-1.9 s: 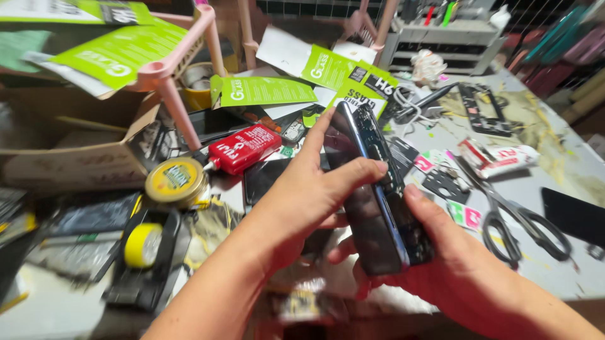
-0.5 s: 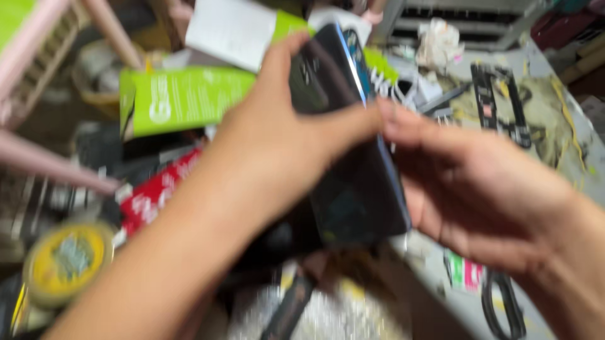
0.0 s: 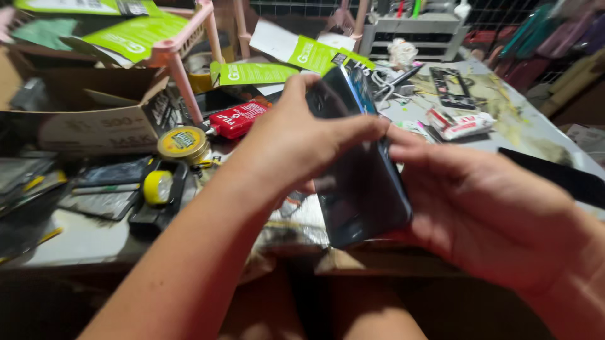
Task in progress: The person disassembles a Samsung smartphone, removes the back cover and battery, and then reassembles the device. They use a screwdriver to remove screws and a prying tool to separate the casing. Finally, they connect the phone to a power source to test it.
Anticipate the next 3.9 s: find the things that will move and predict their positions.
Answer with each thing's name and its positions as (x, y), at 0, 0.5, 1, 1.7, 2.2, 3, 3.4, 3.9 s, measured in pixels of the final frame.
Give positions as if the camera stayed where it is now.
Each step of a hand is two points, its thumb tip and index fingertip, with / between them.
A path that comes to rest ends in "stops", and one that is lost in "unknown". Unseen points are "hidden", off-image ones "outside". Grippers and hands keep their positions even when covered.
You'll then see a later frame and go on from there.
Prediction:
smartphone body with exposed metal frame: (376, 127) (389, 148) (399, 146) (351, 142) (388, 188) (361, 205) (373, 221) (422, 238)
dark blue phone back cover: (357, 161) (364, 175) (370, 168) (347, 147) (383, 199) (361, 209) (373, 231) (422, 245)
left hand: (385, 122)/(316, 74) (396, 151)/(312, 87) (404, 151)/(326, 70) (326, 108)/(269, 109) (370, 151)/(381, 128) (275, 146)/(304, 132) (349, 207)/(348, 200) (404, 238)/(400, 216)
right hand: (401, 147)/(349, 133) (419, 168)/(372, 151) (425, 154)/(389, 133) (415, 171)/(402, 159) (459, 147)/(440, 135) (398, 201)/(384, 184) (399, 219)/(388, 211) (486, 190)/(461, 184)

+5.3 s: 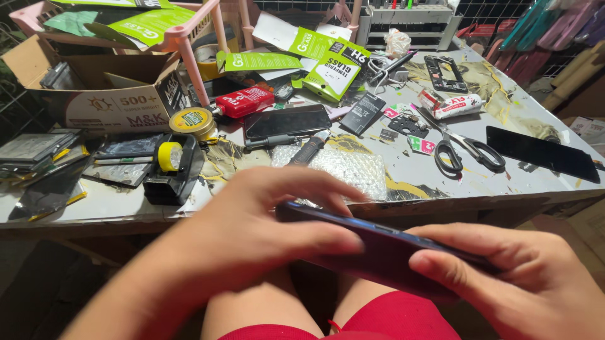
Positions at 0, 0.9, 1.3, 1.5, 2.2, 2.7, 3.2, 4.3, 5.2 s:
smartphone body with exposed metal frame: (383, 241) (348, 199) (358, 182) (361, 190) (354, 185) (352, 188) (348, 189) (352, 187) (354, 188)
gray precision screwdriver: (270, 142) (270, 142) (270, 142) (279, 147) (296, 114) (309, 112) (303, 116) (292, 138) (296, 138)
left hand: (343, 235)/(354, 207) (318, 188)/(305, 173) (303, 158)/(300, 161) (276, 158)/(271, 142) (290, 108)/(289, 104) (308, 105)/(304, 115) (310, 111)/(301, 120) (290, 133)/(287, 145) (292, 132)/(286, 147)
right hand: (427, 265)/(415, 239) (400, 223)/(423, 154) (416, 193)/(412, 172) (414, 191)/(409, 172) (407, 185)/(406, 167) (403, 187)/(402, 170) (398, 187)/(396, 171) (401, 185)/(403, 170) (402, 187)/(402, 171)

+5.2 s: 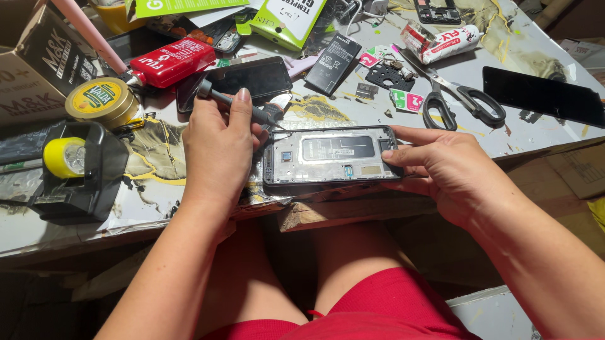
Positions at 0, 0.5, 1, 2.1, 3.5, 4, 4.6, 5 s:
smartphone body with exposed metal frame: (331, 156) (331, 157) (328, 152) (342, 156) (337, 158) (336, 165) (363, 151) (314, 164)
black phone display panel: (241, 82) (241, 82) (241, 82) hidden hidden hidden (254, 90) (246, 81)
gray precision screwdriver: (239, 105) (243, 102) (250, 93) (295, 113) (291, 117) (287, 123) (243, 138) (196, 153)
left hand: (247, 91)/(242, 110) (257, 90)/(243, 102) (270, 94)/(249, 90) (281, 107)/(300, 82) (296, 116)/(297, 74) (283, 124)/(294, 98) (240, 110)/(223, 43) (236, 109)/(225, 75)
right hand: (388, 154)/(387, 131) (388, 155)/(388, 135) (384, 150)/(381, 129) (385, 156)/(380, 133) (385, 158)/(384, 137) (379, 157)/(376, 145) (366, 176)/(367, 170) (318, 207)/(304, 208)

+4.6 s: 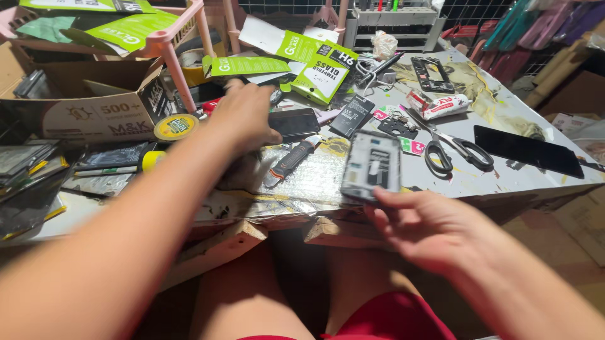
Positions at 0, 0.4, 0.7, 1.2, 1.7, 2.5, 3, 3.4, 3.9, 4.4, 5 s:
smartphone body with exposed metal frame: (372, 167) (333, 172) (333, 172) (356, 148) (360, 146) (366, 142) (366, 144) (365, 148) (358, 156) (348, 185) (330, 204)
black phone display panel: (288, 124) (283, 117) (271, 75) (315, 114) (325, 108) (330, 112) (329, 113) (326, 116) (317, 120) (334, 145) (331, 194)
gray precision screwdriver: (265, 162) (231, 173) (204, 181) stops
left hand: (276, 139)/(267, 88) (273, 138)/(266, 112) (288, 115)/(274, 78) (324, 163)/(296, 107) (337, 161)/(302, 108) (344, 161)/(310, 112) (344, 160)/(309, 113) (338, 163)/(306, 114) (329, 163)/(298, 119) (340, 180)/(309, 146) (331, 225)/(312, 181)
right hand: (379, 194)/(381, 191) (337, 217)/(325, 219) (375, 189)/(359, 170) (335, 177)/(327, 152) (337, 175)/(335, 160) (341, 179)/(338, 159) (337, 186)/(336, 161) (336, 190)/(336, 160) (333, 190)/(330, 168) (343, 231)/(344, 215) (476, 252)/(446, 224)

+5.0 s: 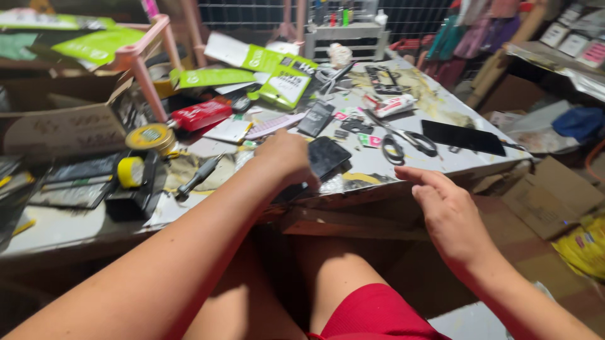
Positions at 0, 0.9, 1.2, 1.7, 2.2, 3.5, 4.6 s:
smartphone body with exposed metal frame: (314, 175) (345, 198) (345, 143) (473, 58) (542, 60) outside outside
black phone display panel: (314, 167) (346, 194) (347, 139) (474, 54) (540, 54) outside outside
left hand: (316, 191)/(297, 160) (303, 194)/(300, 189) (305, 131)/(311, 110) (464, 56)/(426, 29) (531, 8)/(528, 23) outside outside
right hand: (421, 187)/(401, 173) (386, 200)/(379, 201) (398, 142)/(395, 145) (503, 63)/(481, 78) (554, 64)/(541, 75) outside outside

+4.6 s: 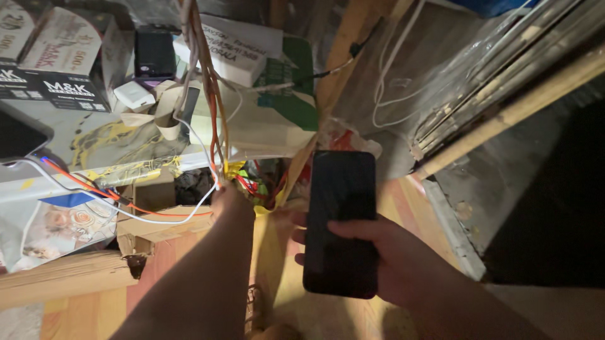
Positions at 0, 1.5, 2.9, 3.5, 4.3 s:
smartphone body with exposed metal frame: (340, 225) (276, 180) (249, 116) (130, 58) hidden
black phone display panel: (340, 223) (275, 177) (248, 110) (129, 50) hidden
white charging cable: (194, 210) (165, 266) outside hidden hidden
left hand: (252, 207)/(243, 205) outside unknown
right hand: (334, 226)/(304, 215) (268, 159)/(219, 138) (222, 112)/(197, 113) (142, 99)/(107, 94) unknown

